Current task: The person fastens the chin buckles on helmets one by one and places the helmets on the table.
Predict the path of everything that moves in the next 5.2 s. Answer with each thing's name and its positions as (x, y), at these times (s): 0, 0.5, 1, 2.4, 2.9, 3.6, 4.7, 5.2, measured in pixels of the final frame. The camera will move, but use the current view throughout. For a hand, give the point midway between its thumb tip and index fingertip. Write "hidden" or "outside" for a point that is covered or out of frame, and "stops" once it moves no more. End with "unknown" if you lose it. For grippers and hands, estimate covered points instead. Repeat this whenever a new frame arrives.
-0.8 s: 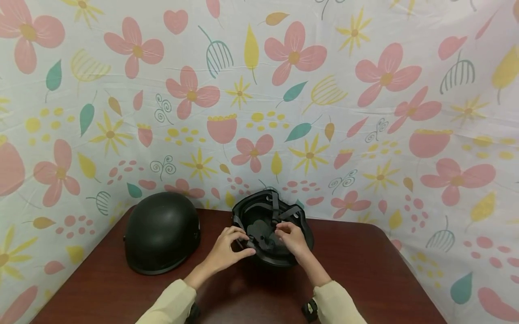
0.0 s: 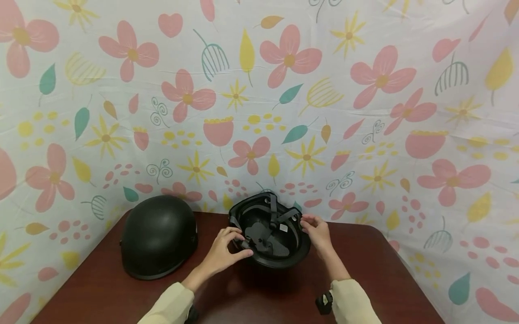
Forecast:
black helmet: (269, 230) (269, 231) (265, 231) (257, 229) (261, 228) (262, 229) (266, 229) (267, 228)
left hand: (257, 248) (253, 243) (248, 236) (243, 227) (251, 225) (258, 226) (267, 222) (268, 223)
right hand: (310, 219) (307, 222) (306, 228) (296, 237) (296, 245) (294, 249) (279, 261) (277, 268)

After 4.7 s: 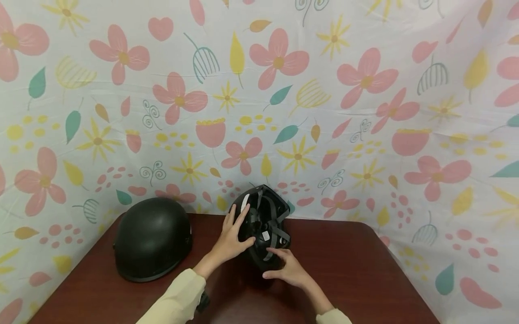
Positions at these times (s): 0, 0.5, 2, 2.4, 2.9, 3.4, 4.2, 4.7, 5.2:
right hand: (273, 259) (271, 266) (263, 219) (250, 213) (254, 215) (265, 212) (287, 215) (293, 216) (294, 216)

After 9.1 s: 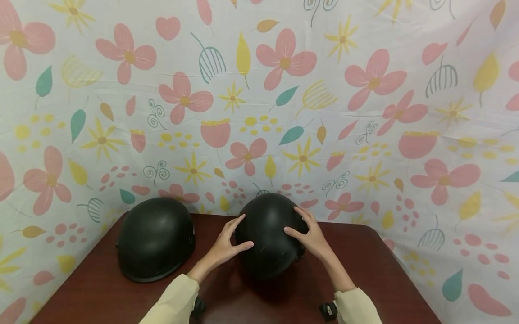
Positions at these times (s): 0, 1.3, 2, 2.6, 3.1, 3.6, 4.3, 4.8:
black helmet: (270, 236) (270, 241) (272, 244) (275, 247) (274, 248) (274, 247) (280, 247) (279, 247)
left hand: (256, 228) (256, 232) (256, 237) (257, 239) (261, 240) (261, 240) (265, 242) (234, 241)
right hand: (300, 218) (304, 226) (306, 228) (307, 230) (300, 232) (299, 232) (306, 232) (303, 225)

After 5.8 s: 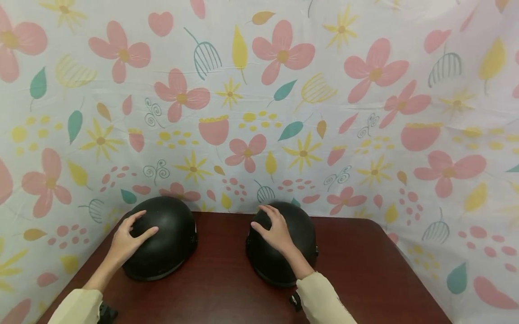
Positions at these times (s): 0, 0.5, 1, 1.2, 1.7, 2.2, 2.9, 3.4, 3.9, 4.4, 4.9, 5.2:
black helmet: (159, 238) (159, 238) (161, 239) (161, 239) (168, 240) (177, 243) (182, 244) (182, 244) (182, 245) (182, 246) (183, 244) (185, 240)
left hand: (159, 220) (146, 222) (146, 222) (148, 223) (156, 225) (165, 228) (168, 228) (165, 231) (165, 233) (165, 233) (167, 228) (173, 222)
right hand: (264, 215) (246, 217) (230, 224) (225, 226) (214, 230) (207, 228) stops

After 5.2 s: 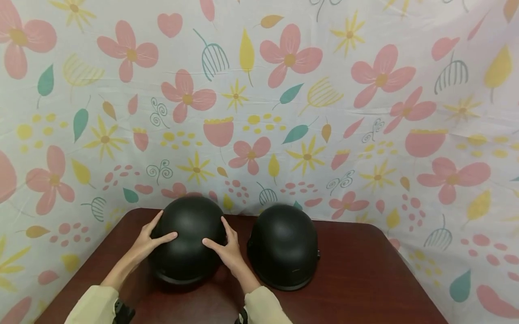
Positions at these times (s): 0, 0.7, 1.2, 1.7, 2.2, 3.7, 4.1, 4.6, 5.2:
black helmet: (187, 240) (190, 232) (194, 232) (197, 229) (198, 230) (201, 228) stops
left hand: (175, 222) (180, 218) (186, 215) (192, 212) (189, 216) (190, 214) stops
right hand: (223, 227) (229, 227) (227, 215) (228, 215) (227, 216) (234, 218) (234, 220) (234, 211) (223, 212)

